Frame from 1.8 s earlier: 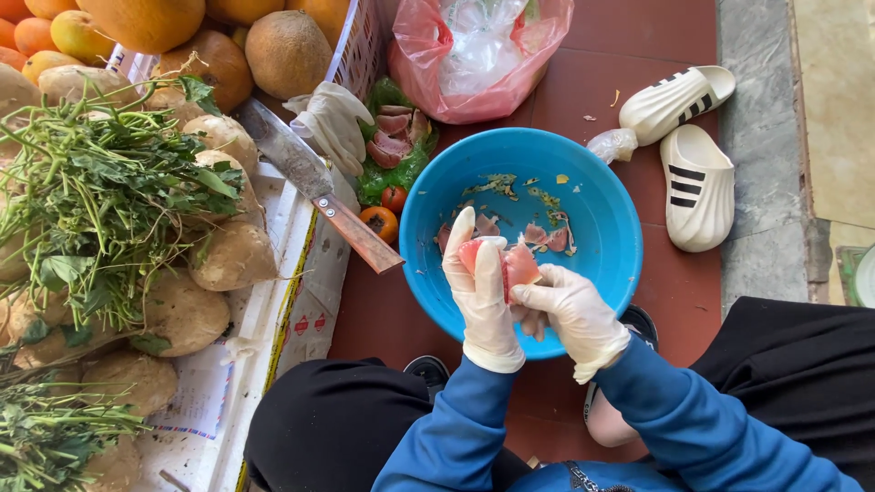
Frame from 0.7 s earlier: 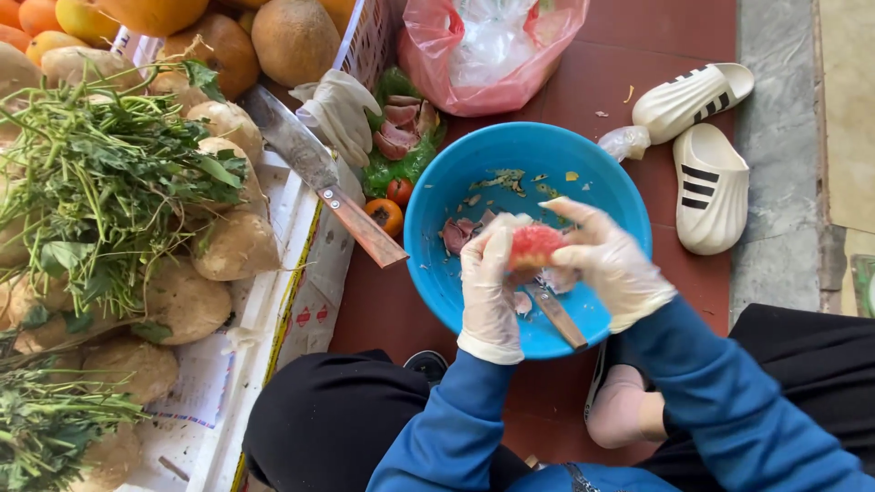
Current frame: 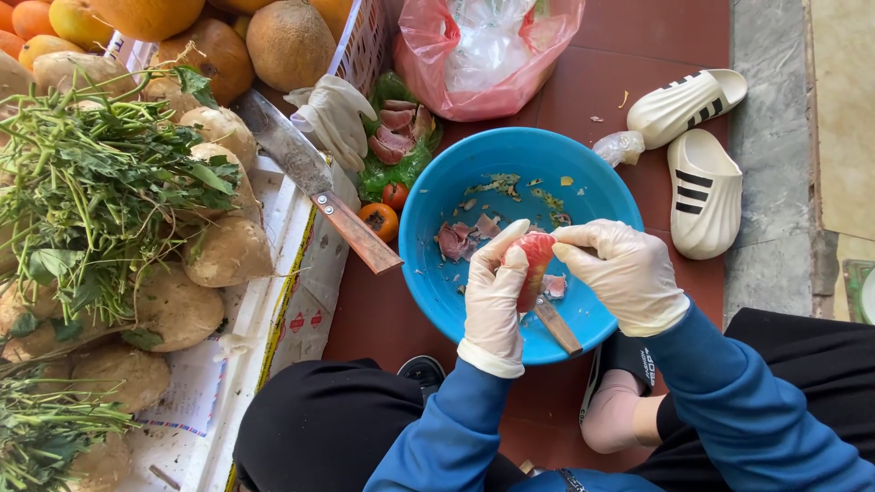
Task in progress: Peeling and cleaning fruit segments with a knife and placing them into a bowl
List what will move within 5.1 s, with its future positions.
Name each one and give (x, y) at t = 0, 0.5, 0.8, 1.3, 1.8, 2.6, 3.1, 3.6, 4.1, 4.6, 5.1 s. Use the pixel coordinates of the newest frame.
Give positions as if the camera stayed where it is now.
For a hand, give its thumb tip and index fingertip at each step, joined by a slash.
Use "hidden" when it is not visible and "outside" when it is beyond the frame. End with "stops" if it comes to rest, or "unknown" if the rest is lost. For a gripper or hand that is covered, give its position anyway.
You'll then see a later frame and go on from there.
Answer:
peeled pink pomelo segment: (533, 265) (541, 269) (537, 279) (533, 278) (537, 275) (498, 270) (519, 279) (523, 264) (523, 265) (507, 261) (518, 272)
left hand: (526, 243)/(517, 225) (530, 250)/(524, 239) (517, 248)/(524, 244) (511, 246)/(518, 242) (540, 260)/(540, 230) (491, 226)/(481, 214) (494, 229)/(524, 216) (500, 233)/(505, 210) (520, 242)/(504, 230) (512, 249)/(494, 238) (508, 251)/(493, 239)
right hand: (564, 249)/(555, 237) (578, 247)/(565, 244) (570, 256)/(561, 256) (562, 252)/(559, 254) (548, 275)/(553, 280) (524, 291)/(535, 240) (590, 251)/(593, 212) (532, 261)/(535, 249) (530, 260)/(538, 258) (525, 266)/(529, 265) (527, 260)/(527, 252)

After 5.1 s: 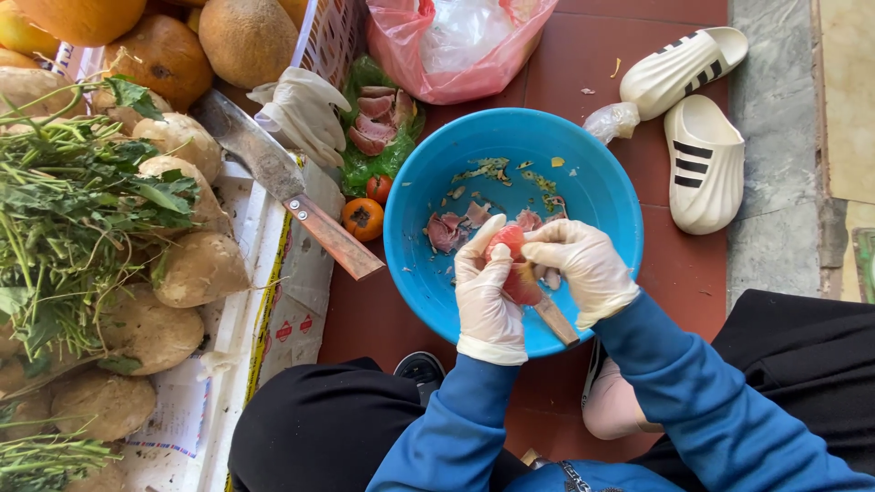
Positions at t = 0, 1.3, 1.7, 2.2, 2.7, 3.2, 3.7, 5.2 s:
peeled pink pomelo segment: (514, 262) (512, 258) (509, 262) (513, 260) (518, 255) (518, 258) (517, 254) (489, 261)
small dark-bladed knife: (548, 313) (548, 313) (548, 313) (548, 313) (548, 313) (548, 313) (548, 313) (564, 295)
left hand: (502, 242)/(488, 229) (506, 239)/(488, 226) (497, 240)/(482, 228) (497, 238)/(486, 223) (509, 238)/(494, 222) (506, 239)/(495, 219) (503, 239)/(494, 218) (444, 224)/(479, 201)
right hand: (523, 250)/(524, 241) (520, 270)/(526, 257) (530, 257)/(537, 245) (544, 254)/(549, 259) (537, 273)/(540, 253) (535, 270)/(536, 245) (544, 258)/(550, 253) (562, 299)/(551, 256)

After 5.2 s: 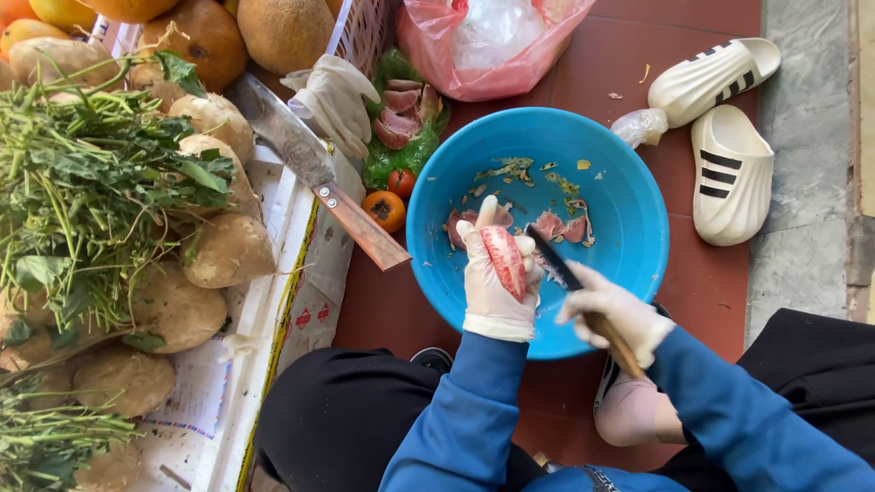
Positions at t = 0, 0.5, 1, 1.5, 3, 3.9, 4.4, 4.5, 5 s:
peeled pink pomelo segment: (503, 261) (503, 249) (501, 252) (507, 253) (525, 250) (556, 278) (576, 280) (581, 280) (566, 285)
small dark-bladed knife: (581, 297) (563, 323) (560, 326) (547, 313) (574, 325) (603, 289) (643, 288) (646, 290) (600, 304)
left hand: (458, 223)/(494, 201) (443, 233)/(491, 200) (444, 231)/(484, 204) (467, 228)/(507, 205) (478, 220)/(509, 184) (531, 215)/(564, 186) (562, 221)/(595, 200) (568, 222)/(600, 203) (542, 223)/(575, 207)
right hand: (574, 301)/(563, 258) (571, 353)/(564, 282) (567, 358)/(563, 288) (546, 346)/(538, 272) (577, 367)/(588, 266) (618, 315)/(591, 257) (660, 311)/(623, 247) (670, 316)/(627, 248) (609, 349)/(605, 225)

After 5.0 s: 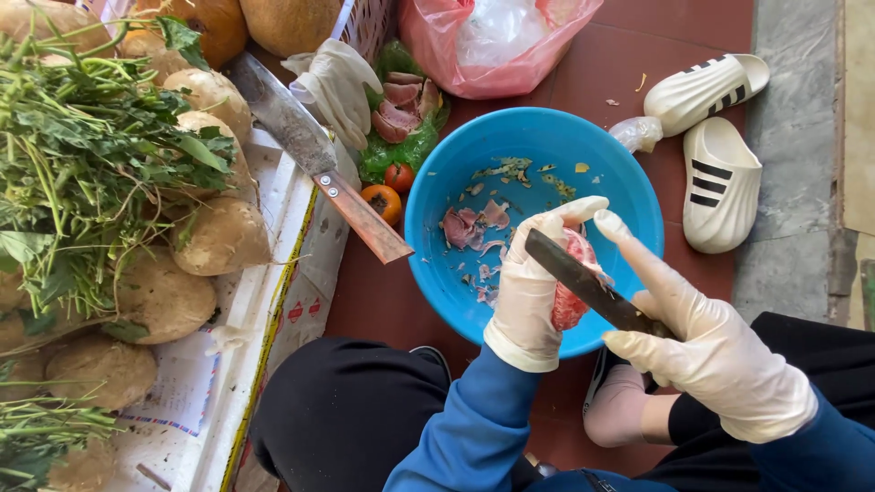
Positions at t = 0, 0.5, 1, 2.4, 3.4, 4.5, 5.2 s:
peeled pink pomelo segment: (571, 283) (564, 282) (569, 295) (613, 318) (604, 336) (489, 258) (592, 260)
small dark-bladed knife: (608, 302) (588, 292) (738, 251) (637, 335) (764, 346) (527, 287) (527, 287)
left hand: (548, 220)/(580, 205) (553, 224)/(580, 202) (570, 242)/(607, 236) (614, 283)/(622, 252) (606, 308)/(627, 284) (448, 201)/(518, 214) (561, 225)/(555, 164)
right hand: (612, 348)/(609, 224) (590, 334)/(577, 248) (754, 265)/(680, 263) (619, 378)/(593, 292) (734, 335)/(667, 272) (577, 266)/(576, 240) (599, 273)/(603, 214)

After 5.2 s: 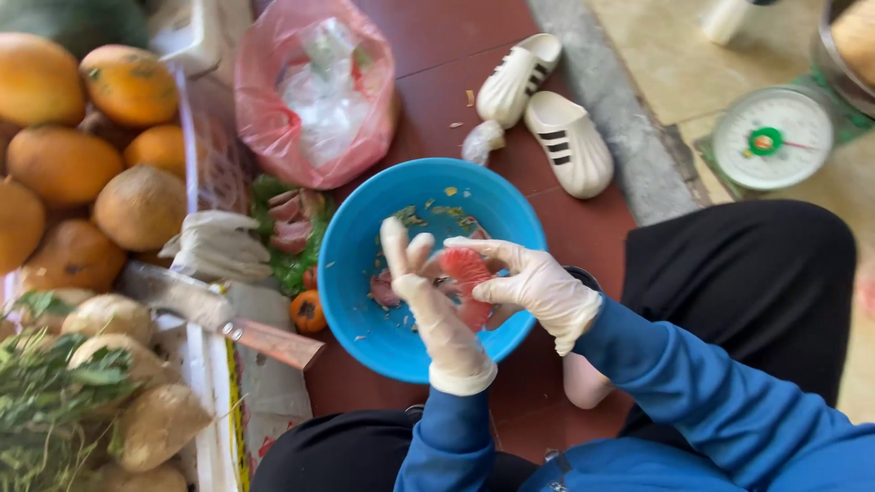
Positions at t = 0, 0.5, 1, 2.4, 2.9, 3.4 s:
peeled pink pomelo segment: (468, 283) (821, 260) outside outside hidden hidden
right hand: (474, 292)/(460, 241) outside/(802, 210) outside (870, 303)/(872, 291) outside outside

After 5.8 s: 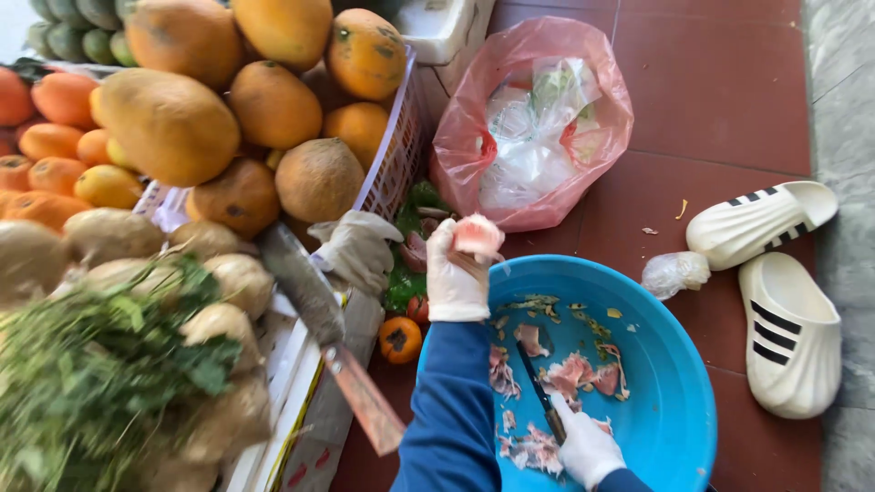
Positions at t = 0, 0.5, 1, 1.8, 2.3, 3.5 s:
small dark-bladed knife: (544, 396) outside outside outside outside outside
pomelo segment with pale membrane: (477, 239) (445, 341) (441, 421) (493, 491) outside (519, 485)
left hand: (443, 232)/(452, 223) (380, 299)/(426, 281) (404, 380)/(436, 337) (478, 419)/(487, 388) (473, 422)/(496, 390) (536, 437)/(547, 429)
right hand: (568, 447)/(553, 395) (597, 439)/(572, 384) outside/(573, 470) outside/(545, 430) outside/(546, 442) (549, 429)/(569, 381)

